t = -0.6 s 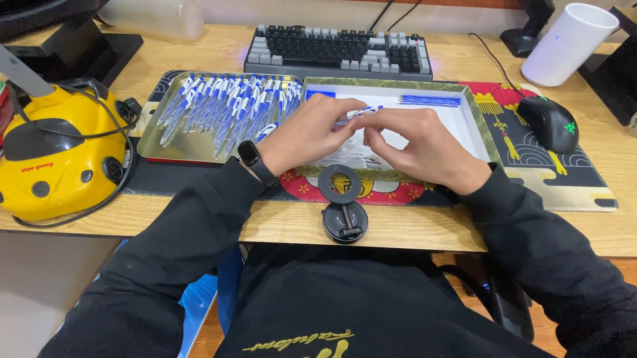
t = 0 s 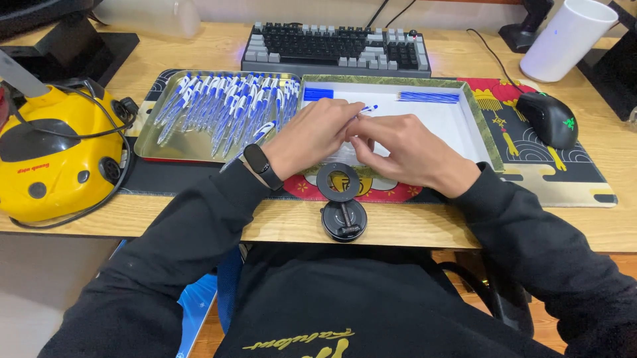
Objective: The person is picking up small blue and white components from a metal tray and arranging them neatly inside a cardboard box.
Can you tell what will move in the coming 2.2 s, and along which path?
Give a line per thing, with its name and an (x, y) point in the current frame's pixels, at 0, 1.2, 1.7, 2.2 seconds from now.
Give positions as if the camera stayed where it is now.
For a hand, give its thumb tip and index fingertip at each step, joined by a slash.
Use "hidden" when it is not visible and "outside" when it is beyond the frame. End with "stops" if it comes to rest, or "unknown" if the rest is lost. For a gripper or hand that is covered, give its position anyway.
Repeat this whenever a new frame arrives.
blue and white pen with clear barrel: (353, 117) hidden (369, 91) (360, 98)
blue ink refill: hidden (398, 89) (405, 76) (359, 138)
left hand: (346, 123)/(363, 122) (348, 104)/(392, 78) (348, 100)/(373, 81) (354, 102)/(380, 87)
right hand: (355, 143)/(342, 143) (407, 75)/(402, 110) (416, 76)/(405, 80) (371, 138)/(363, 134)

